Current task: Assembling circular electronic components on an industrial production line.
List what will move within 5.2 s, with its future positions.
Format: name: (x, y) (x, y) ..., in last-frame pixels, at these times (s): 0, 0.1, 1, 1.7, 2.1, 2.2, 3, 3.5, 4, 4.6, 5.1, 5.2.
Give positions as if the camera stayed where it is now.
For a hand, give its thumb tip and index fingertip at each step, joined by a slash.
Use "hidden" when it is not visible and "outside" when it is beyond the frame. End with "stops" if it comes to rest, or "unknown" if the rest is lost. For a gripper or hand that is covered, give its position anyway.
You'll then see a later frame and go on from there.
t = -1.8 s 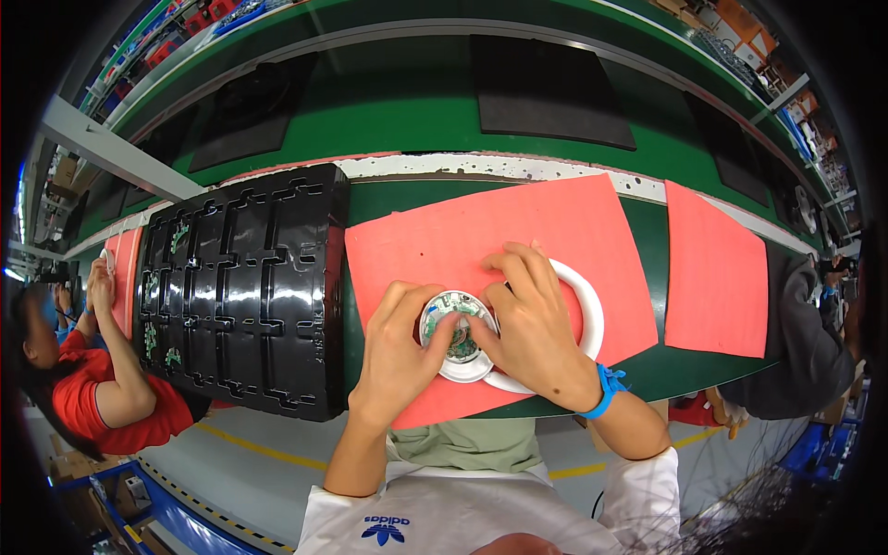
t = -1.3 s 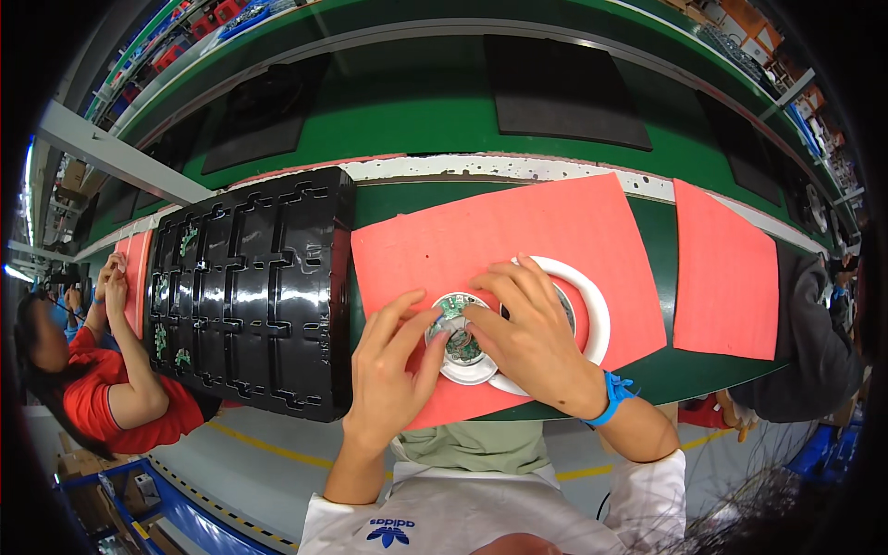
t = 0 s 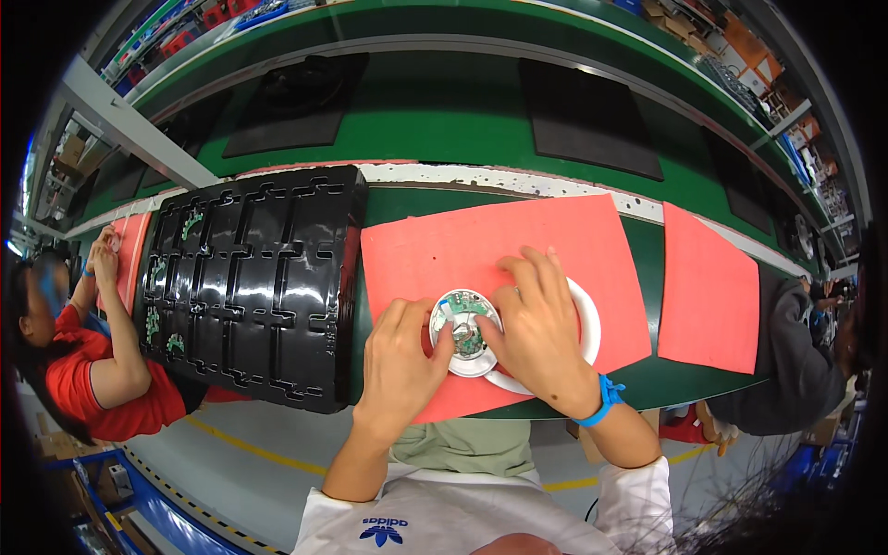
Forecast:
white headphones with open earcup: (512, 330) (512, 330) (527, 336) (627, 123) (651, 124) stops
small round black earcup part: hidden hidden hidden hidden hidden hidden hidden outside (254, 18) (233, 67) (241, 73) (265, 52)
left hand: (442, 325)/(434, 308) (441, 321)/(433, 307) (430, 327)/(412, 287) (462, 330)/(453, 308) (458, 337)/(452, 314) (458, 343)/(453, 317) (377, 89)/(375, 47) (340, 50)/(312, 15) (340, 49)/(305, 21) (333, 82)/(315, 61) (344, 68)/(316, 42) (370, 58)/(328, 34)
right hand: (487, 319)/(502, 302) (486, 316)/(500, 303) (542, 400)/(555, 386) (623, 154)/(629, 153) (536, 180)/(536, 163) (498, 185)/(501, 176) (483, 198)/(490, 200) (488, 200)/(492, 201) (500, 196)/(503, 197) (504, 195)/(506, 195) stops

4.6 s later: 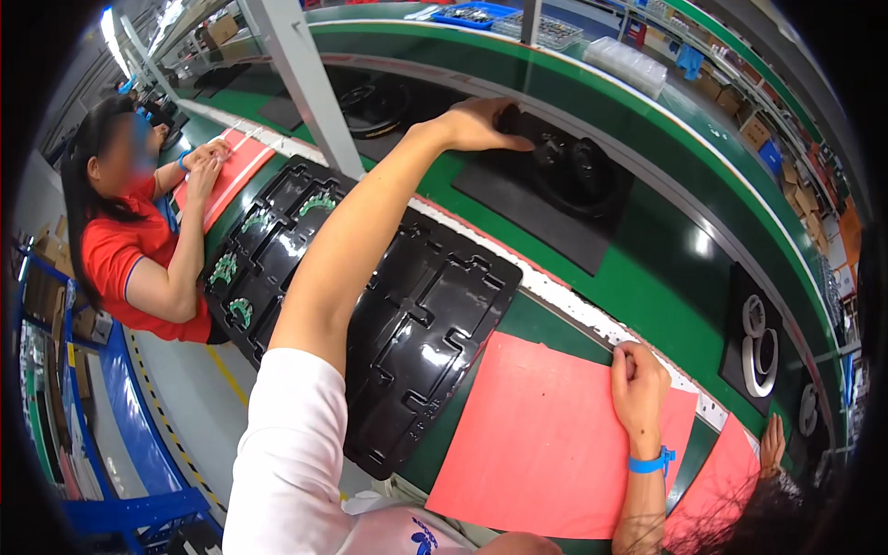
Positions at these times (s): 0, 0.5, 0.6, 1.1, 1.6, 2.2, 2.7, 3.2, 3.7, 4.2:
small round black earcup part: (508, 119) (492, 116) (527, 110) (691, 214) stops
small round black earcup part: hidden hidden hidden hidden hidden (384, 95) (387, 75) (397, 73) (407, 85) hidden
left hand: (532, 152)/(517, 111) (546, 142)/(526, 92) (574, 147)/(539, 90) (506, 181)/(503, 157) (419, 154)/(396, 111) (385, 112)/(385, 104) (384, 88)/(386, 86) (398, 85)/(403, 81) (409, 105)/(412, 93) (403, 121)/(405, 83)

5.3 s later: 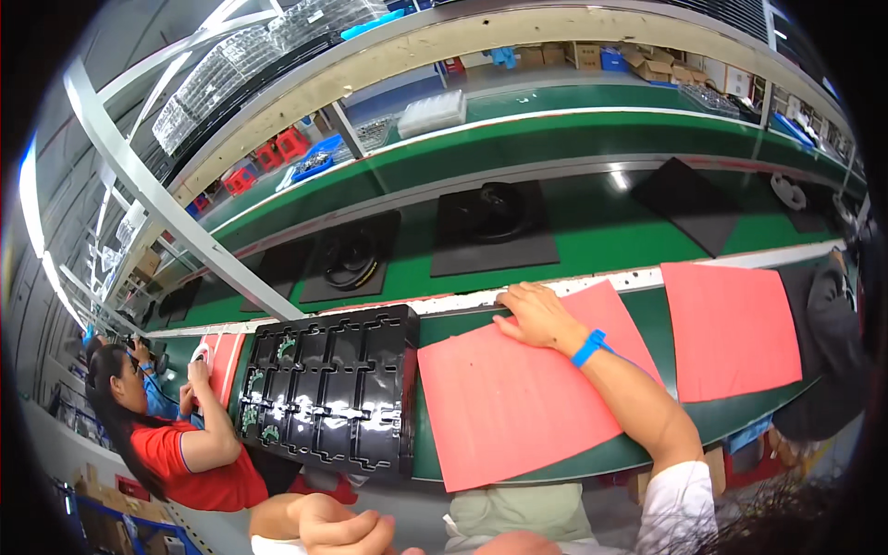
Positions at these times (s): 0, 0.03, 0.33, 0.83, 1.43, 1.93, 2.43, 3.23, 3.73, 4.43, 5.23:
left hand: (415, 542)/(410, 537) (411, 546)/(406, 543) outside outside (520, 269)/(520, 267) (517, 262)/(518, 287) (523, 265)/(511, 295) (526, 274)/(518, 299) (536, 289)/(517, 304) stops
right hand: (500, 324)/(506, 309) (502, 323)/(509, 310) (498, 306)/(509, 301) (513, 297)/(523, 292) (532, 305)/(544, 304) (575, 262)/(576, 298) (546, 283)/(561, 298) (544, 266)/(542, 304) (534, 276)/(539, 294) (538, 280)/(549, 294) (537, 283)/(548, 294)

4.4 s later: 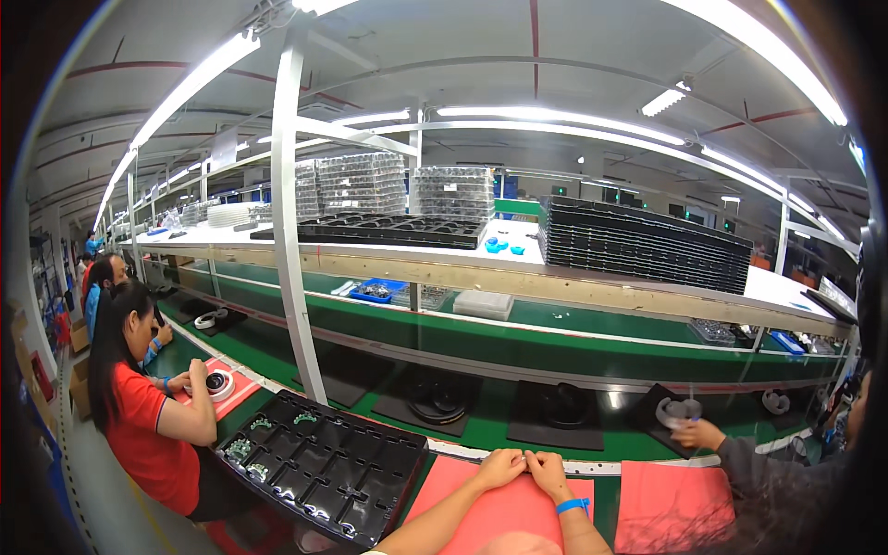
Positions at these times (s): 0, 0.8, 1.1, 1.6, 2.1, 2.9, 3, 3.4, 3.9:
white headphones with open earcup: (215, 383) (215, 383) (215, 383) (215, 383) (215, 383) (368, 373) (376, 375) (376, 380) (428, 389)
left hand: (525, 461)/(509, 467) (524, 461)/(509, 467) (524, 462)/(508, 467) (523, 463)/(508, 466) (527, 464)/(513, 470) (392, 397)/(385, 382) (387, 405)/(382, 392) (388, 405)/(382, 394) (422, 425)/(420, 416)

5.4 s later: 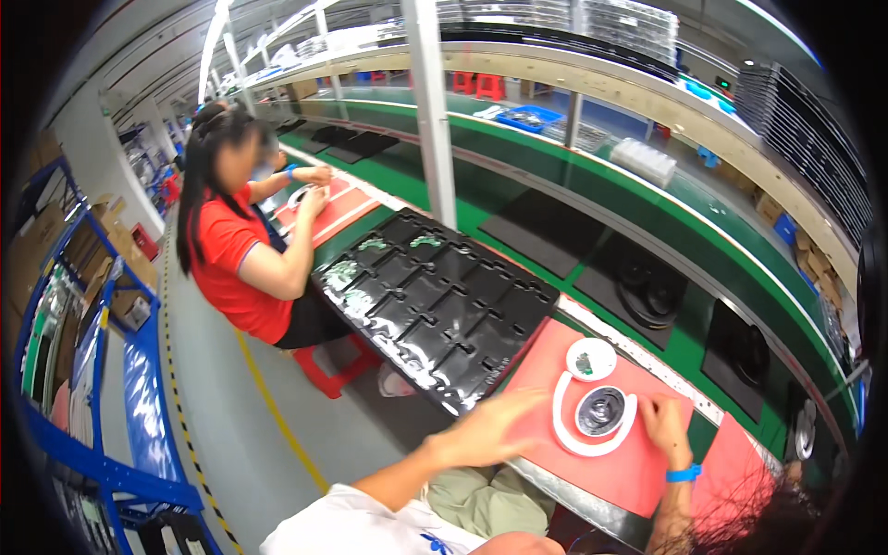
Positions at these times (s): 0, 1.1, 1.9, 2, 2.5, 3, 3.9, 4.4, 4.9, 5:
white headphones with open earcup: (594, 401) (589, 419) (600, 429) stops
curved green circuit board: (358, 300) (595, 367) (596, 398) (602, 397) (609, 394) (591, 395) (571, 397) stops
left hand: (534, 445)/(543, 395) (600, 373)/(602, 361) (590, 402)/(595, 387) (586, 397)/(592, 380) (557, 389)/(558, 381) (557, 425)/(560, 417) stops
right hand: (642, 397)/(649, 409) (627, 429)/(635, 396) (607, 431)/(612, 414) (610, 430)/(616, 415) (617, 419)/(621, 409) (605, 422)/(606, 408) (589, 422)/(589, 405) (581, 416)/(586, 397) (577, 418)/(578, 397) (577, 417)/(577, 397)

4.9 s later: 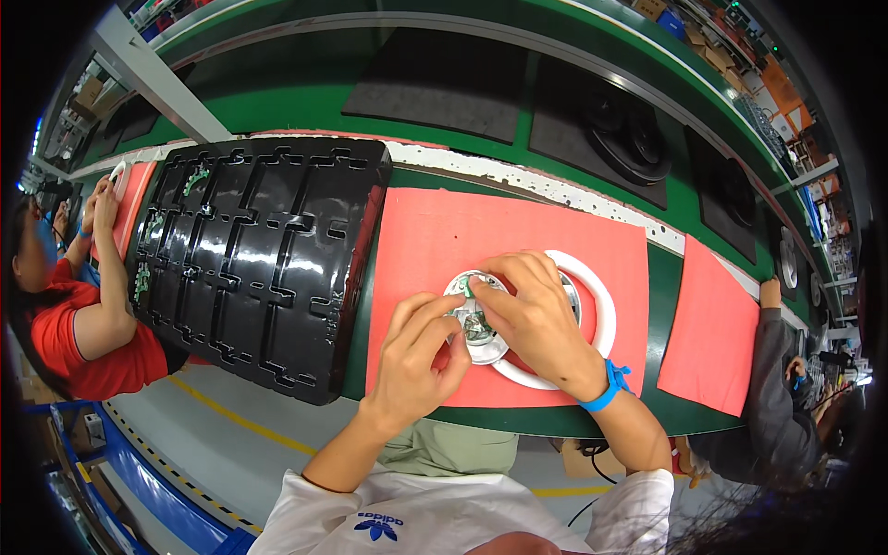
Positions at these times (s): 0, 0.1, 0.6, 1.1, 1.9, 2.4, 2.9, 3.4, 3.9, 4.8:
left hand: (456, 336)/(456, 331) (458, 337)/(455, 328) (450, 338)/(452, 333) (457, 294)/(458, 251) (444, 310)/(443, 272) (446, 329)/(447, 303) (449, 317)/(452, 297) (446, 310)/(442, 284) (450, 300)/(437, 287) (445, 296)/(432, 283)
right hand: (488, 310)/(476, 284) (487, 308)/(475, 285) (485, 301)/(474, 282) (491, 299)/(512, 282) (486, 301)/(504, 290) (483, 307)/(480, 288) (483, 301)/(479, 287) (485, 313)/(503, 286) (489, 297)/(507, 293) (482, 293)/(504, 289)

